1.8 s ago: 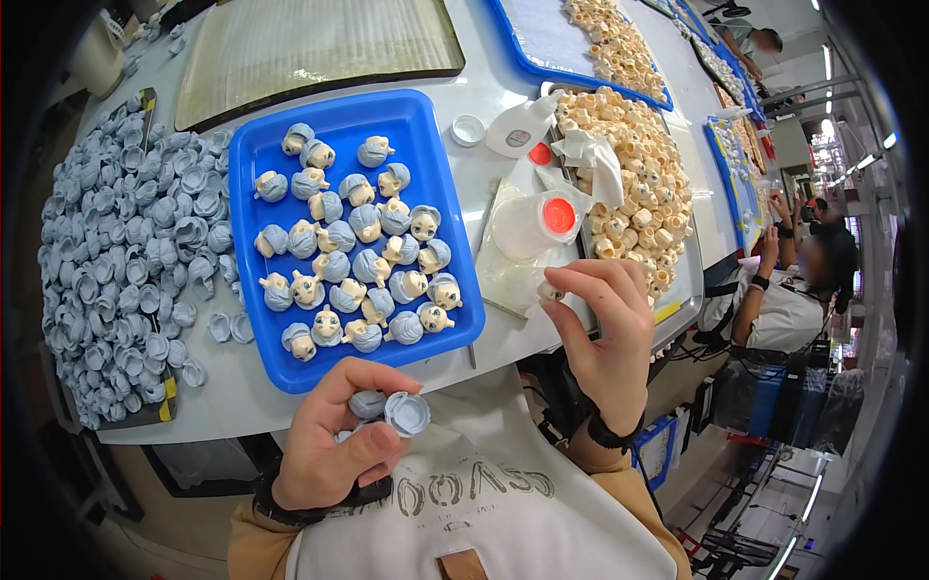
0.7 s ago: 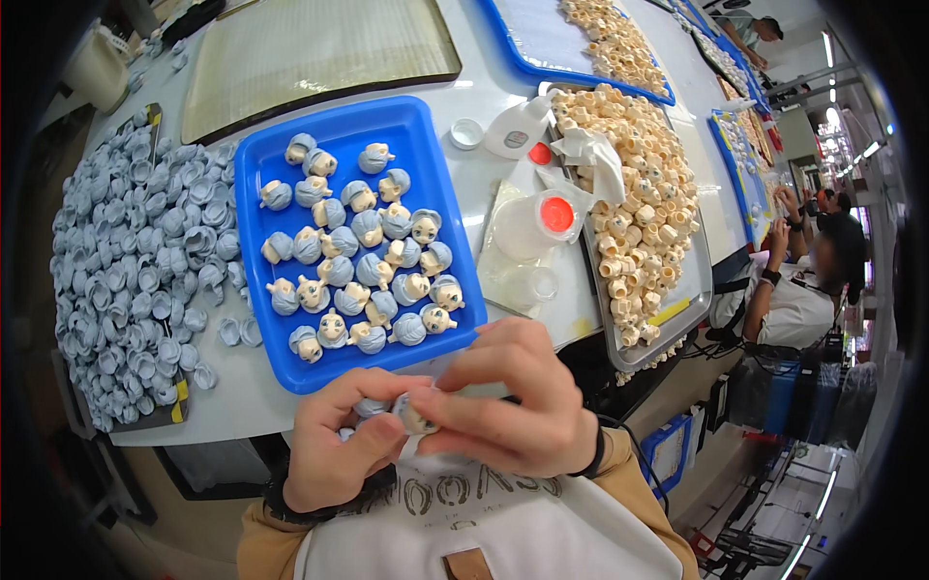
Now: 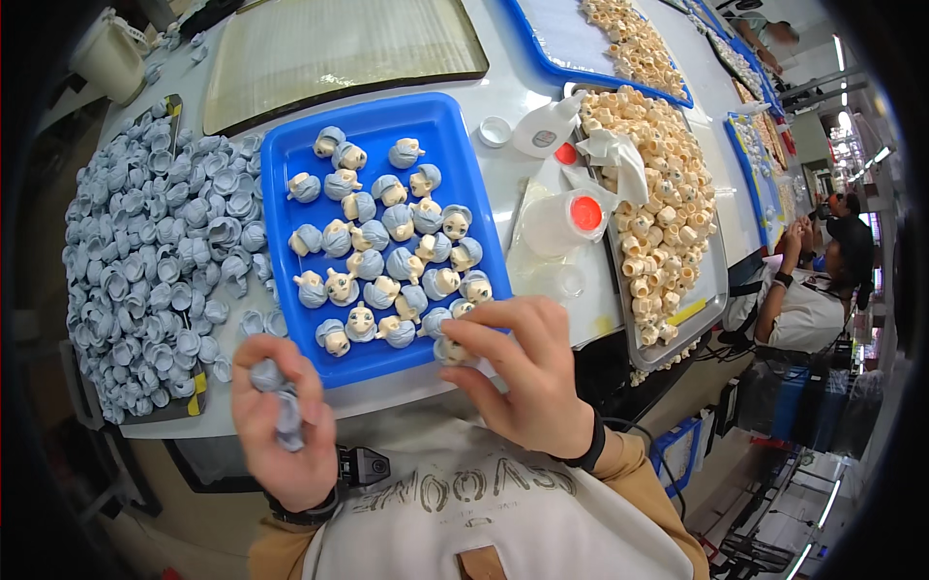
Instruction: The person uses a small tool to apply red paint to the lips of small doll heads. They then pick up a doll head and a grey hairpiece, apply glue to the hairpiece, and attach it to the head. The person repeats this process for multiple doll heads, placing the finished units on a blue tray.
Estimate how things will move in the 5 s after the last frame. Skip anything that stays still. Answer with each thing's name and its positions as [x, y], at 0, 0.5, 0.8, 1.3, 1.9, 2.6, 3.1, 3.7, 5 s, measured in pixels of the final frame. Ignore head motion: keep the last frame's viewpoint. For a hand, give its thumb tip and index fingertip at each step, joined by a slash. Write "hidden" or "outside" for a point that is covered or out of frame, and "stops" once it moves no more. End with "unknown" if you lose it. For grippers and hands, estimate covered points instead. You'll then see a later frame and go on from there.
cream doll head: [453, 349] [442, 306] [421, 323] stops
cream doll head: hidden hidden hidden [709, 337] [479, 413] [461, 416] [601, 287] [581, 288] [430, 401]
grey-blue hairpiece: [444, 351] [426, 333] [416, 322] stops
grey-blue hairpiece: hidden hidden hidden [401, 412] [440, 414] [443, 421] [428, 405] [430, 393] [418, 398]
bunch of grey-blue hairpieces: [279, 400] [314, 409] [359, 420] [381, 403] [397, 415] [404, 420] [382, 409] [382, 403] [372, 408]
left hand: [266, 392]/[276, 329] [272, 403]/[299, 384] [327, 402]/[353, 390] [411, 428]/[401, 360] [435, 428]/[452, 393] [437, 426]/[461, 399] [424, 428]/[425, 379] [417, 416]/[426, 362] [398, 403]/[414, 386]
right hand: [448, 375]/[448, 332] [429, 366]/[426, 314] [683, 329]/[700, 311] [711, 332]/[715, 311] [460, 452]/[454, 389] [482, 427]/[465, 397] [606, 304]/[613, 268] [586, 305]/[599, 282] [431, 419]/[429, 363]

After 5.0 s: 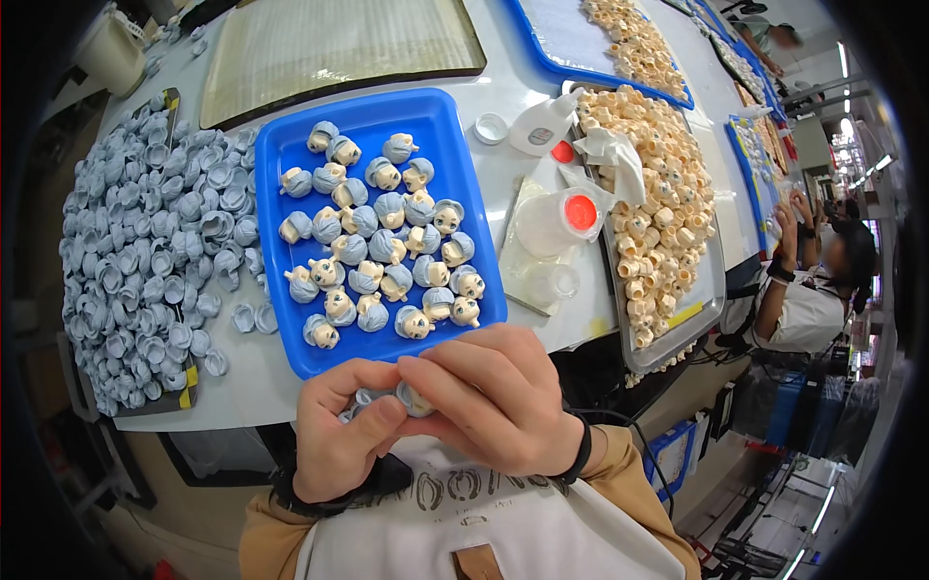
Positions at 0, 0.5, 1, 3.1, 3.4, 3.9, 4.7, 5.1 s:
cream doll head: [418, 399] [392, 325] [384, 331] stops
cream doll head: hidden hidden [661, 329] [574, 287] [587, 296] [454, 410] [408, 347] [351, 325]
grey-blue hairpiece: [406, 396] [372, 314] [385, 333] [385, 333] [385, 333] [385, 333] hidden hidden
grey-blue hairpiece: hidden hidden [357, 408] [446, 409] [437, 398] [437, 403] [402, 351] [347, 329]
bunch of grey-blue hairpieces: [360, 405] [266, 420] [335, 422] [385, 418] [379, 411] [375, 413] [256, 388] [319, 417]
left hand: [386, 400]/[404, 384] [219, 378]/[274, 387] [345, 439]/[363, 368] [447, 431]/[453, 385] [439, 426]/[437, 371] [437, 426]/[433, 376] [250, 400]/[235, 335] [296, 420]/[327, 390]
right hand: [419, 417]/[418, 361] [386, 362]/[377, 316] [662, 344]/[667, 322] [571, 302]/[584, 281] [573, 314]/[601, 288] [454, 447]/[455, 390] [408, 373]/[410, 320] [537, 369]/[556, 324]

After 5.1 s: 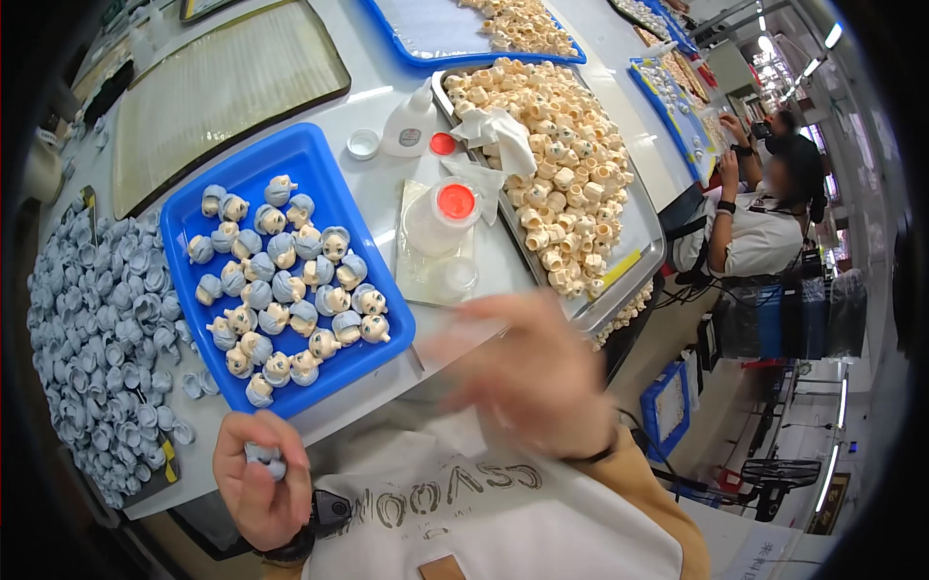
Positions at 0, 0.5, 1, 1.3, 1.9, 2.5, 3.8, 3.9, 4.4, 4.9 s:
cream doll head: hidden [600, 298] [421, 415] [403, 423] [380, 438] [389, 428] [491, 280] [495, 276] [387, 426] [369, 432]
grey-blue hairpiece: hidden [330, 425] [369, 445] [366, 435] [359, 438] [374, 424] [346, 414] [357, 418] [376, 428] [365, 439]
grey-blue hairpiece: hidden hidden [345, 454] [347, 462] [345, 456] [343, 449] [315, 443] [320, 446] [321, 449] [316, 462]
left hand: [243, 467]/[266, 434] [327, 445]/[329, 376] [347, 448]/[382, 411] [334, 422]/[384, 412] [335, 422]/[378, 410] [372, 444]/[390, 392] [340, 437]/[347, 388] [352, 442]/[349, 392] [391, 459]/[358, 406] [365, 447]/[341, 388]
right hand: [460, 371]/[463, 322] [601, 305]/[603, 287] [428, 446]/[408, 401] [409, 444]/[380, 405] [387, 459]/[359, 419] [404, 439]/[380, 416] [495, 296]/[502, 268] [498, 295]/[504, 263] [406, 438]/[376, 404] [378, 454]/[350, 405]

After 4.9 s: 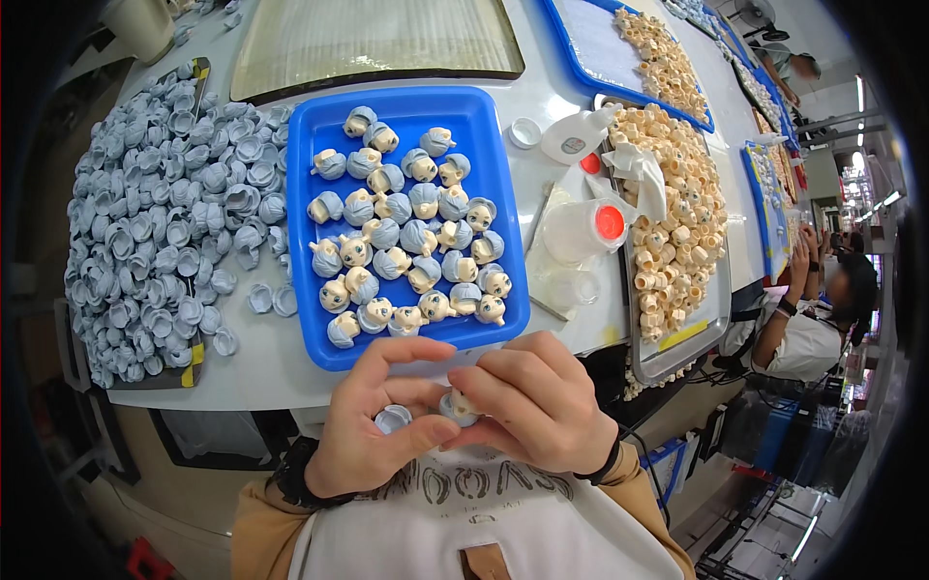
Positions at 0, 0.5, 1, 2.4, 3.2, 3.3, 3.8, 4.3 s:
cream doll head: [462, 405] [481, 353] [499, 302] stops
cream doll head: hidden hidden hidden [466, 399] [602, 292] [597, 289] [599, 296] [533, 401]
grey-blue hairpiece: [453, 410] [472, 356] [490, 304] stops
grey-blue hairpiece: [393, 420] [298, 369] [349, 368] hidden [450, 393] [451, 394] [454, 385] [475, 390]
left hand: [457, 418]/[444, 354] [294, 397]/[275, 316] [338, 383]/[342, 314] [453, 417]/[469, 392] [435, 412]/[457, 365] [441, 417]/[460, 368] [445, 416]/[451, 360] [459, 414]/[463, 358]
right hand: [457, 428]/[462, 374] [428, 363]/[410, 305] [564, 382]/[563, 358] [474, 435]/[469, 395] [604, 310]/[614, 276] [598, 307]/[605, 274] [602, 316]/[610, 288] [529, 409]/[543, 390]

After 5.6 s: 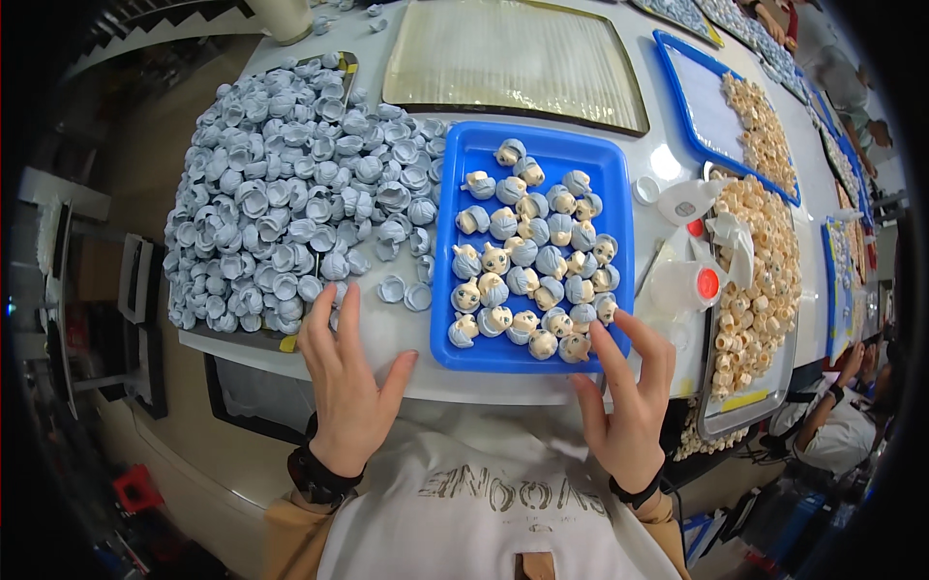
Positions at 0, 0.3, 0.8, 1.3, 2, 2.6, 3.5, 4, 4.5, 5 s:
blue plastic tray of doll heads: [533, 246] [533, 247] [560, 239] [559, 235] [555, 236] [558, 236] [559, 235] [558, 240] [564, 249] [564, 249]
bunch of grey-blue hairpieces: hidden hidden hidden hidden hidden hidden hidden [303, 399] [381, 380] [473, 432]
left hand: [395, 355]/[350, 288] [410, 348]/[373, 280] [421, 382]/[413, 294] [424, 276]/[461, 201] [429, 310]/[446, 247] [431, 312]/[438, 277] [432, 277]/[430, 250] [303, 396]/[338, 353] [353, 353]/[405, 324] [489, 447]/[483, 407]
right hand: [579, 382]/[593, 329] [549, 378]/[572, 355] [555, 366]/[583, 353] [555, 364]/[576, 350] [552, 363]/[569, 350] [557, 358]/[572, 346] [559, 357]/[576, 346] [556, 359]/[573, 348] [613, 435]/[634, 421] [751, 373]/[761, 364]

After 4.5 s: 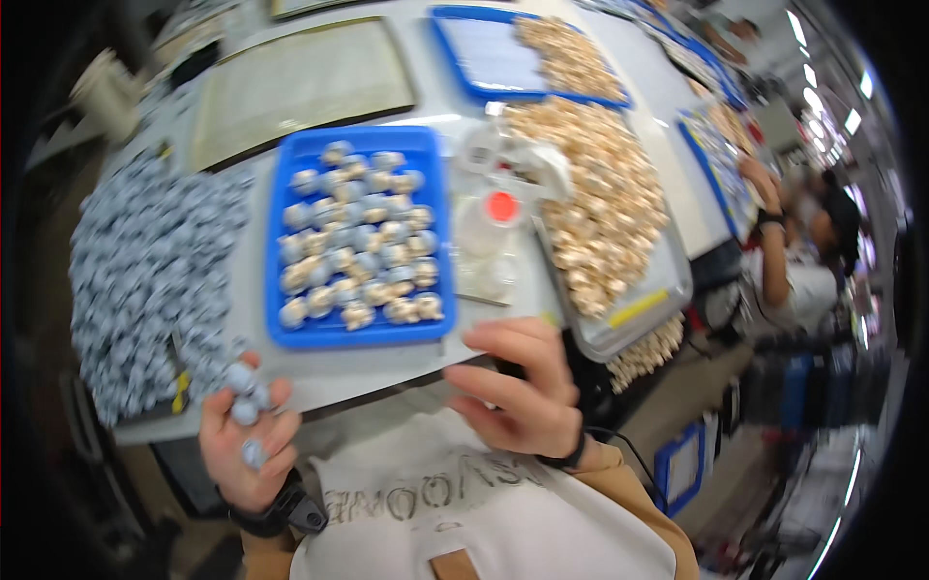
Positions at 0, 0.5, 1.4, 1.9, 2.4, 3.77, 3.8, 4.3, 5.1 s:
cream doll head: hidden hidden [669, 285] [519, 311] [523, 275] [401, 399] [400, 399] [415, 361] hidden
bunch of grey-blue hairpieces: [245, 403] [306, 422] [342, 416] [356, 425] [351, 418] [342, 409] [341, 409] [304, 403] [288, 408]
grey-blue hairpiece: hidden hidden [350, 400] [367, 415] [368, 410] [392, 400] [392, 400] [406, 363] hidden
left hand: [218, 386]/[247, 349] [313, 429]/[318, 400] [336, 402]/[375, 376] [338, 406]/[397, 411] [346, 404]/[390, 389] [391, 418]/[383, 374] [393, 420]/[383, 376] [352, 394]/[342, 353] [299, 404]/[315, 367]
right hand: [460, 393]/[459, 372] [642, 285]/[649, 272] [665, 292]/[668, 274] [520, 328]/[524, 295] [524, 290]/[527, 262] [407, 431]/[393, 374] [408, 435]/[391, 376] [405, 388]/[408, 337] [642, 293]/[649, 266]

